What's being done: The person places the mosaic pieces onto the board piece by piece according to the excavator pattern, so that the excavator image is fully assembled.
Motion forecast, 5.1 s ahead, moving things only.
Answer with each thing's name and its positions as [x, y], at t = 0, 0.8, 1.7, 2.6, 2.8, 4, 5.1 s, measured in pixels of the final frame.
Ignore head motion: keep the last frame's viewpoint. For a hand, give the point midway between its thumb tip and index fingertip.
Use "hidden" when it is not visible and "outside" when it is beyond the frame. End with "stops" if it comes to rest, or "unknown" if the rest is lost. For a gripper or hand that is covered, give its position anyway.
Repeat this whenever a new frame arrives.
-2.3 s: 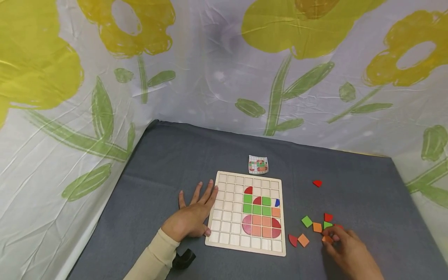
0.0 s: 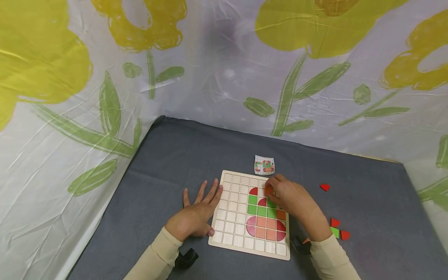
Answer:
red quarter-circle tile: [335, 222] [335, 222] [335, 222] [335, 222] [335, 222] [305, 205] [274, 192]
right hand: [262, 192] [256, 192] [287, 209] [332, 220] [326, 224] [296, 205] [265, 193]

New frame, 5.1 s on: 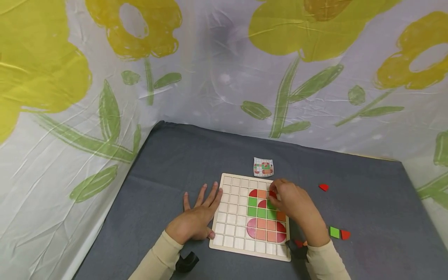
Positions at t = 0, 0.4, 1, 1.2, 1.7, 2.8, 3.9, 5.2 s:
orange square tile: [323, 233] [323, 233] [323, 233] [323, 233] [323, 233] [322, 232] [314, 221] [242, 198]
right hand: [264, 195] [263, 195] [262, 195] [264, 194] [288, 198] [311, 231] [302, 219] [237, 198]

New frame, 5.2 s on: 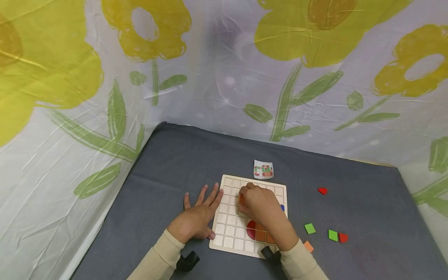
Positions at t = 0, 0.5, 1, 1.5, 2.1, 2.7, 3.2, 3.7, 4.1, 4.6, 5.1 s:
green square tile: [310, 229] [310, 229] [310, 229] [310, 229] [310, 229] [310, 229] [309, 228] [308, 227] [303, 225] [280, 208] [247, 201]
right hand: [237, 199] [237, 199] [238, 200] [237, 202] [254, 204] [288, 213] [303, 226] [301, 228] [297, 226] [275, 209] [242, 201]

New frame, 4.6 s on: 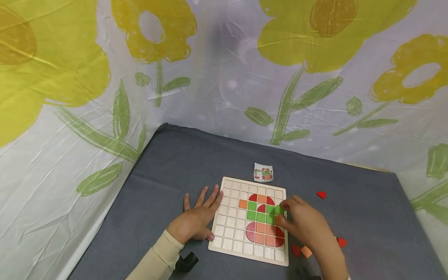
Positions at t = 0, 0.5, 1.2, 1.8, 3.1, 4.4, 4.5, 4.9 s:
green square tile: [279, 210] [247, 203] [234, 201] stops
red quarter-circle tile: [321, 194] [321, 194] [321, 194] [321, 194] [323, 195] [320, 194] [318, 195] [311, 193]
right hand: [274, 211] [242, 203] [232, 199] [231, 201] [306, 188] [313, 196] [312, 196] [306, 194]

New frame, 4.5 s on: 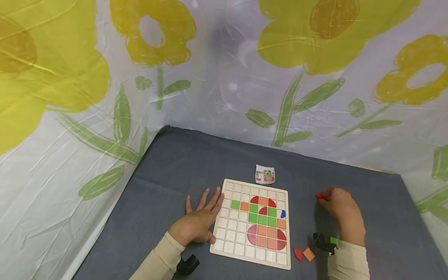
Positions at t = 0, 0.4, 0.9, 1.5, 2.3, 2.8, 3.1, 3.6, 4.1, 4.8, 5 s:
red quarter-circle tile: [321, 197] [313, 195] [293, 185] [241, 195] [227, 203] stops
right hand: [314, 198] [308, 196] [286, 187] [236, 196] [223, 202] [223, 203] [224, 202] [259, 203] [314, 222] [324, 240] [322, 239]

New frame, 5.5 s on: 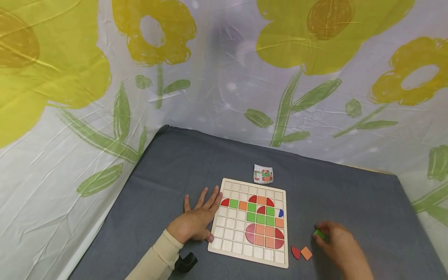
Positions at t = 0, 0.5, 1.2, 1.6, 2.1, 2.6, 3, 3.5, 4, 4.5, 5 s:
green square tile: [319, 234] [261, 212] [227, 210] [224, 211] stops
right hand: [307, 231] [253, 212] [219, 212] [215, 213] [215, 212] [221, 208] [227, 206] [253, 208] [295, 229] [298, 253] [298, 254]

